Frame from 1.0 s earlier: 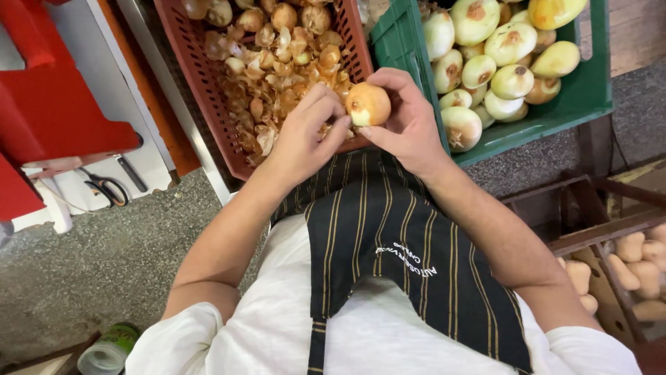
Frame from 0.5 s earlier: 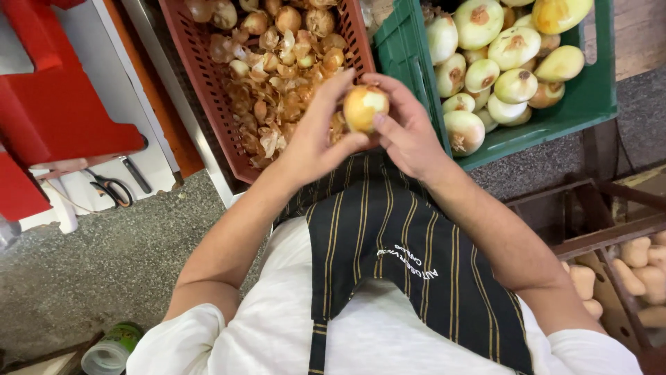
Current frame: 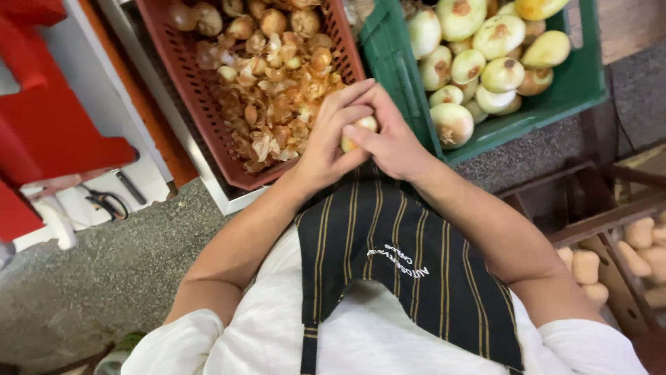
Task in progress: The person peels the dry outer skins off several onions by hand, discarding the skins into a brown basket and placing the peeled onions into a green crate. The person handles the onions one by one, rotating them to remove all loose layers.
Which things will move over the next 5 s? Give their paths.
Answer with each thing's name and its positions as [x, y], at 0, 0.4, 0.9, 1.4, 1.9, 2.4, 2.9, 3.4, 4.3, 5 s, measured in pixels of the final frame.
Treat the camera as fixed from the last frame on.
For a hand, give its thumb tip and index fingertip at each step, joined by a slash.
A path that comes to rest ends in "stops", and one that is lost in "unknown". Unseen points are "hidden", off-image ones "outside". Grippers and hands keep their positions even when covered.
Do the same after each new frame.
golden-orange onion: [359, 133] [380, 142] [527, 97] hidden hidden hidden hidden hidden [537, 108] [537, 108]
small pale yellow onion: hidden hidden hidden [262, 53] [267, 89] [271, 103] [337, 63] [343, 69] [352, 111] [364, 134]
left hand: [377, 145]/[373, 110] [338, 97]/[356, 99] [287, 103]/[285, 90] [270, 83]/[269, 70] [279, 86]/[277, 83] [274, 99]/[271, 93] [322, 76]/[322, 48] [309, 79]/[312, 59] [283, 97]/[272, 92] [308, 131]/[299, 122]
right hand: [347, 127]/[352, 107] [363, 161]/[370, 123] [502, 81]/[521, 72] [487, 88]/[491, 75] [493, 93]/[496, 77] unknown

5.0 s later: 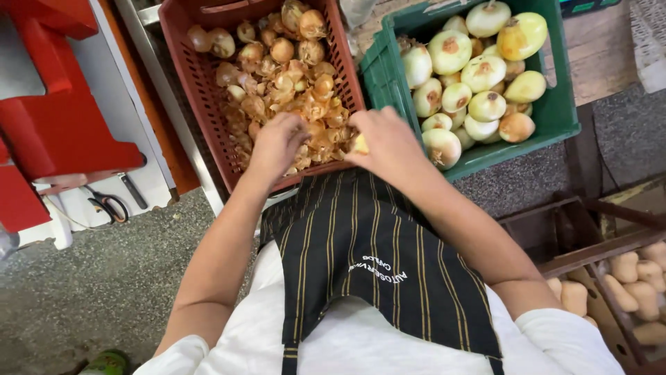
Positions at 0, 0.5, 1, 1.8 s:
small pale yellow onion: [362, 145] [439, 107] stops
left hand: [311, 140]/[303, 132] [255, 135]/[255, 123] [248, 106]/[244, 100] [278, 91]/[281, 68]
right hand: [350, 160]/[355, 130] [448, 124]/[463, 110] [431, 154]/[448, 141] [430, 154]/[445, 134]

